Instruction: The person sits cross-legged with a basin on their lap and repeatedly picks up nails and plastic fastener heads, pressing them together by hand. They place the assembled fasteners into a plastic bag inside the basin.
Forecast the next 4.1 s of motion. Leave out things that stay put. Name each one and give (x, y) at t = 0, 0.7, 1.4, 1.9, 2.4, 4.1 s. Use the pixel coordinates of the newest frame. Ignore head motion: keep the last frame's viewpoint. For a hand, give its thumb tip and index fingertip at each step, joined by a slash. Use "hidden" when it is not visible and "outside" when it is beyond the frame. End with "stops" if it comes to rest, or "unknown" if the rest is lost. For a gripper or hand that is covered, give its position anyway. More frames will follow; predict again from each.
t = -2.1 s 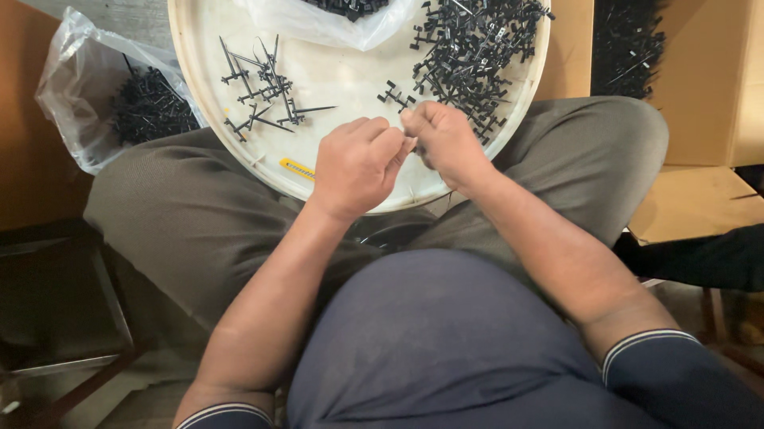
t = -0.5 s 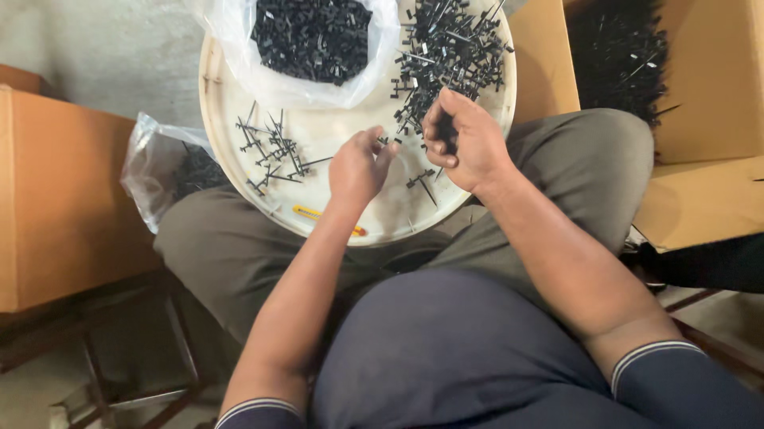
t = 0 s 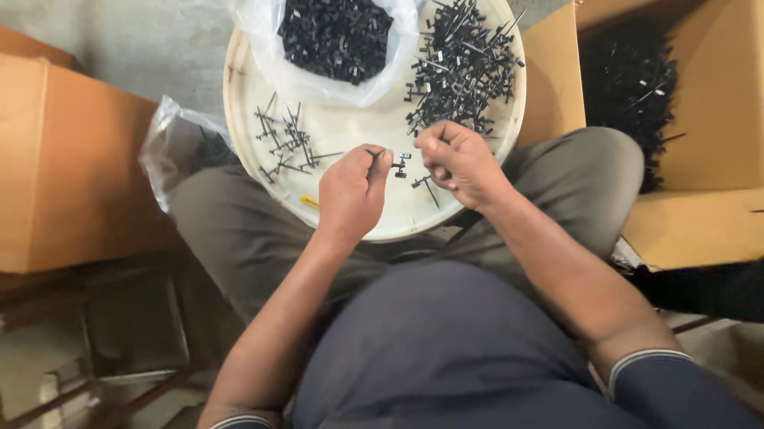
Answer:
black plastic spiked sprue with heads: (399, 164) (379, 164) (356, 166) (373, 176) (354, 167) hidden
left hand: (386, 153)/(383, 158) (371, 160)/(362, 164) (356, 149)/(351, 178) (367, 159)/(360, 180) (364, 161)/(355, 173) (358, 153)/(362, 155)
right hand: (426, 141)/(424, 145) (412, 147)/(409, 159) (409, 154)/(415, 161) (395, 167)/(404, 168) (389, 157)/(386, 168) (422, 148)/(427, 165)

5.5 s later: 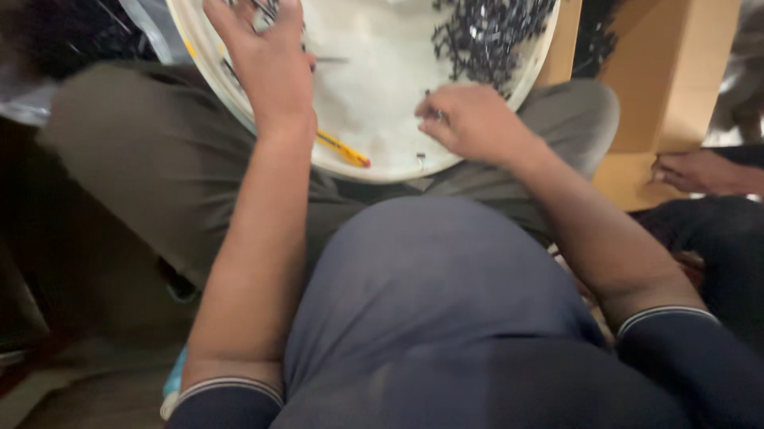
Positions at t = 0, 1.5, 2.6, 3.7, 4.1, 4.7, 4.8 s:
black plastic spiked sprue with heads: hidden (456, 134) (416, 97) (401, 98) (371, 107) (409, 119) (409, 131)
left hand: (296, 10)/outside (359, 52)/(347, 43) (414, 112)/(413, 87) (401, 91)/(395, 91) (377, 74)/(366, 106) (416, 105)/(400, 115) (421, 114)/(404, 120)
right hand: (423, 123)/(424, 113) (429, 56)/(436, 33) (430, 94)/(440, 95) (424, 97)/(419, 105) (421, 108)/(428, 102) (409, 106)/(415, 116) (419, 95)/(422, 112)

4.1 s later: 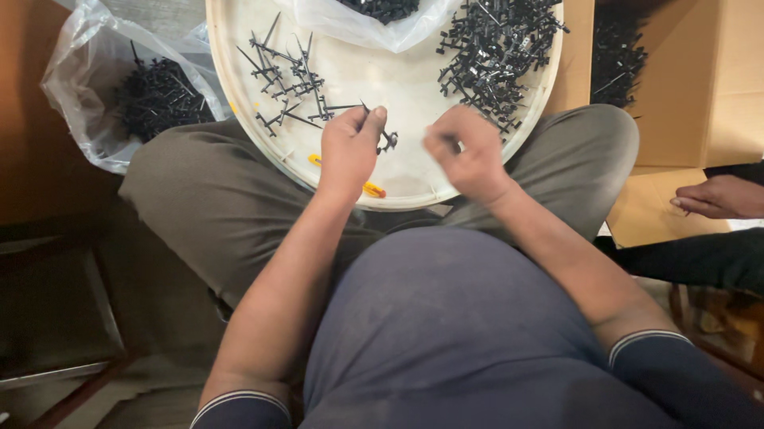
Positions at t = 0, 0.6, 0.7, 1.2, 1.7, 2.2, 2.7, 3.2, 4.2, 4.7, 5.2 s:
black plastic spiked sprue with heads: (384, 137) (420, 145) (421, 156) (402, 151) (352, 124) (346, 126) hidden hidden hidden hidden hidden
black plastic spiked sprue with heads: hidden hidden hidden hidden (499, 129) (483, 129) (455, 123) (410, 137) (413, 132) (376, 140) (408, 146)
left hand: (386, 108)/(379, 137) (420, 134)/(407, 145) (425, 143)/(410, 149) (400, 133)/(385, 151) (343, 92)/(347, 113) (354, 97)/(356, 99) (387, 118)/(388, 113) (416, 142)/(410, 145) (413, 128)/(408, 129) (375, 109)/(369, 139) (405, 122)/(390, 146)
right hand: (430, 135)/(436, 129) (420, 132)/(428, 141) (430, 121)/(435, 136) (409, 155)/(416, 155) (430, 135)/(433, 138) (489, 143)/(504, 136) (470, 135)/(478, 135) (419, 137)/(426, 130) (440, 127)/(434, 136) (415, 147)/(424, 145) (421, 134)/(422, 135)

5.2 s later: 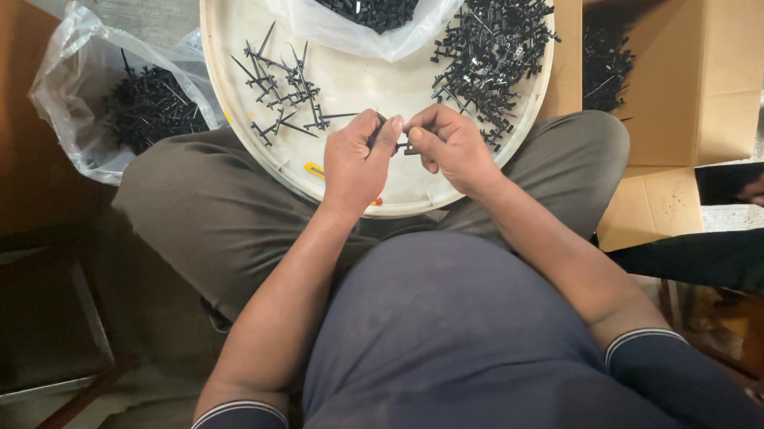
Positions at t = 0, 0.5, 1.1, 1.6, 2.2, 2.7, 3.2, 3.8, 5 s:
black plastic spiked sprue with heads: (402, 143) (407, 148) (364, 142) (364, 115) (391, 141) hidden hidden hidden hidden
black plastic spiked sprue with heads: hidden hidden (479, 139) (466, 133) (448, 124) (404, 109) (415, 126) (405, 116) (408, 141)
left hand: (398, 119)/(384, 143) (411, 129)/(391, 143) (360, 113)/(358, 128) (344, 93)/(351, 98) (414, 139)/(412, 123) (397, 105)/(395, 103) (407, 118)/(402, 117) (400, 112)/(397, 113) (411, 123)/(397, 138)
right hand: (415, 132)/(415, 133) (428, 112)/(432, 131) (404, 162)/(411, 159) (472, 137)/(478, 132) (465, 101)/(469, 109) (425, 110)/(430, 114) (424, 107)/(432, 110) (434, 106)/(425, 120) (416, 121)/(423, 124)

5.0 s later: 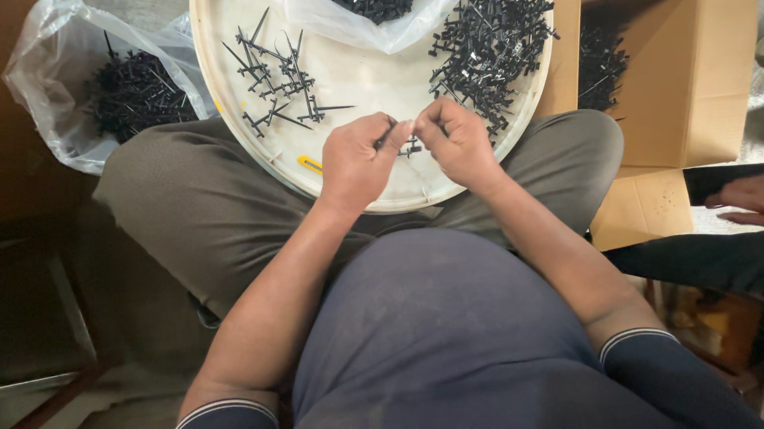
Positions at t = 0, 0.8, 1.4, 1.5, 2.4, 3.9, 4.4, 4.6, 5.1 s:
black plastic spiked sprue with heads: (407, 143) (395, 145) (370, 114) (368, 123) hidden hidden hidden hidden hidden
black plastic spiked sprue with heads: hidden hidden hidden hidden hidden (425, 155) (437, 173) (434, 179) (440, 178)
left hand: (410, 126)/(395, 140) (399, 125)/(378, 143) (353, 91)/(362, 102) (364, 101)/(368, 107) (404, 114)/(396, 128) (417, 174)/(405, 149) (429, 183)/(424, 172) (430, 179)/(423, 173) (435, 189)/(426, 187)
right hand: (415, 123)/(421, 126) (405, 143)/(410, 146) (475, 110)/(463, 125) (469, 115)/(458, 128) (475, 33)/(465, 28) (443, 147)/(449, 137) (458, 169)/(461, 151) (467, 168)/(469, 152) (445, 167)/(452, 162)

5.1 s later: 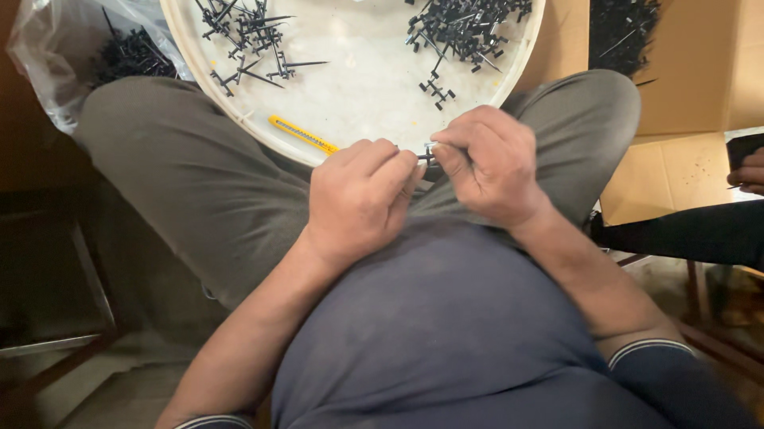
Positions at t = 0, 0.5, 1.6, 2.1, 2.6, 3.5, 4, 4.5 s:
black plastic spiked sprue with heads: (425, 156) (394, 149) (384, 147) (400, 139) (399, 147) (381, 140) (384, 140) (397, 138)
left hand: (418, 169)/(407, 167) (387, 150)/(378, 147) (382, 125)/(378, 147) (392, 147)/(383, 150) (392, 143)/(384, 150) (375, 115)/(367, 138) (376, 114)/(361, 141) (390, 128)/(378, 138)
right hand: (432, 143)/(440, 138) (429, 144)/(438, 137) (419, 143)/(424, 136) (412, 147)/(419, 138) (411, 159)/(422, 152) (444, 133)/(429, 151) (404, 140)/(404, 124) (406, 118)/(408, 132)

